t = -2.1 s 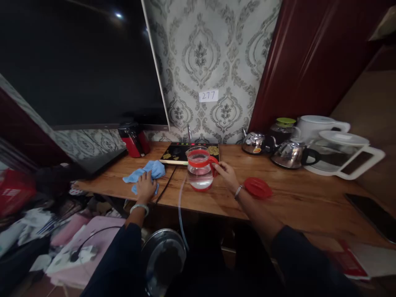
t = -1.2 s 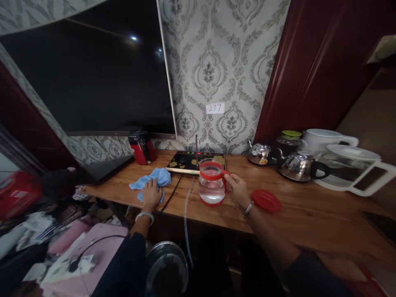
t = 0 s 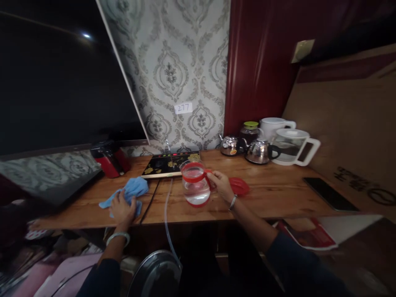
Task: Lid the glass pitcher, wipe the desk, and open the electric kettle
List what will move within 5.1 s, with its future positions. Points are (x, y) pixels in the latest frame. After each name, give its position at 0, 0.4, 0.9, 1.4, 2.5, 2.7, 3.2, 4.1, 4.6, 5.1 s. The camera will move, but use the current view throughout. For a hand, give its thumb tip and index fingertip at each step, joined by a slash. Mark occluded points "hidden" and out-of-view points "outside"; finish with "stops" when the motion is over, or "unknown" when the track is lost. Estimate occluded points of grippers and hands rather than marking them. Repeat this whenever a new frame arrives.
glass pitcher with red handle: (196, 186) (195, 184) (195, 184) (197, 186) (205, 190) (204, 190) (205, 188) (221, 179) (230, 164) (234, 157)
red pitcher lid: (239, 186) (234, 183) (234, 186) (227, 160) (200, 172) (199, 172) (202, 169) (219, 160) (230, 148) (234, 142)
left hand: (133, 196)/(124, 190) (162, 194)/(156, 181) (192, 195)/(183, 177) (197, 200)/(188, 181) (205, 202)/(193, 182) (205, 202)/(194, 182) (205, 202)/(194, 183) (224, 190)/(210, 172) (236, 173)/(221, 159) (241, 164)/(224, 153)
right hand: (207, 173)/(212, 181) (230, 184)/(230, 176) (235, 186)/(233, 184) (229, 159)/(225, 155) (198, 168)/(196, 166) (199, 169)/(196, 166) (214, 166)/(211, 164) (239, 161)/(240, 170) (248, 168)/(245, 163) (243, 171)/(242, 162)

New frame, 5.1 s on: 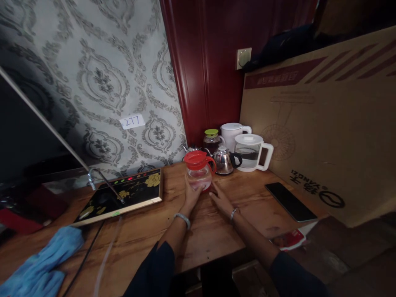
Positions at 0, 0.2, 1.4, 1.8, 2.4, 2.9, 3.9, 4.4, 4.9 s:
blue cloth: (43, 266) (43, 266) (43, 266) (43, 266) (43, 266) (43, 266) (45, 269) (146, 247) (145, 247)

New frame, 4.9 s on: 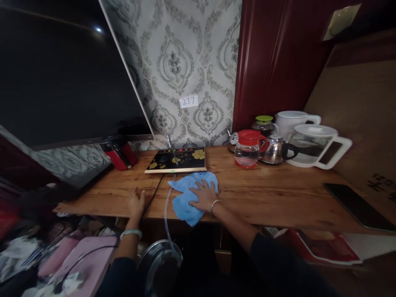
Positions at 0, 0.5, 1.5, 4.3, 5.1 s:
blue cloth: (192, 196) (219, 182) (218, 162) hidden (197, 197)
right hand: (189, 202)/(189, 188) (222, 181)/(216, 173) (214, 161)/(213, 155) unknown

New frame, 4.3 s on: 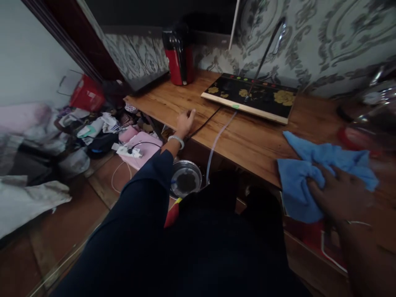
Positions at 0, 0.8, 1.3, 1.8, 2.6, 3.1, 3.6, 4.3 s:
blue cloth: hidden (257, 142) (275, 153) (294, 166) (251, 158) (257, 155) (197, 123) (190, 128)
left hand: (195, 109)/(192, 115) (196, 110)/(196, 113) (196, 110)/(195, 115) (196, 110)/(195, 113) (190, 109)/(191, 112) (192, 112)/(194, 112) (186, 108)/(176, 95) (199, 121)/(197, 121)

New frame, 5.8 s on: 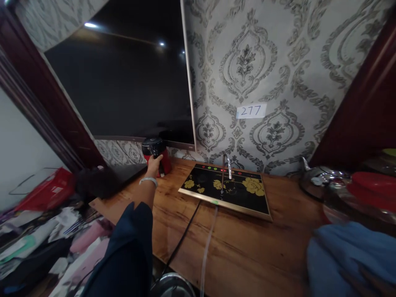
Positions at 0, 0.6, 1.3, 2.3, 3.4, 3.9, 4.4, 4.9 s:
red and black electric kettle: (157, 158) (155, 179) (174, 240) (292, 281) outside outside (291, 280) (295, 274)
black kettle lid: (152, 142) (146, 159) (161, 227) (371, 288) (324, 231) (251, 289) (151, 218) (156, 217)
left hand: (164, 152)/(159, 150) (144, 177)/(139, 185) (131, 258)/(117, 267) (290, 285)/(265, 286) (275, 224)/(255, 187) (194, 213)/(190, 187) (140, 209)/(138, 205) (146, 210)/(146, 206)

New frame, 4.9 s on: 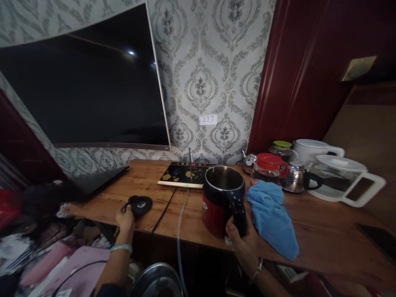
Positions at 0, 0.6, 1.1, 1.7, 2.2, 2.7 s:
red and black electric kettle: (223, 204) (209, 193) (205, 192) (202, 192) (205, 194) (207, 196)
black kettle lid: (140, 205) (143, 203) (146, 203) (146, 197) stops
left hand: (129, 205)/(128, 203) (133, 205)/(133, 201) (136, 206)/(138, 202) (142, 195)/(143, 188) (176, 168)/(181, 164) (180, 167)/(183, 166)
right hand: (226, 223)/(229, 209) (231, 197)/(226, 199) (233, 192)/(225, 195) (231, 188)/(225, 192) unknown

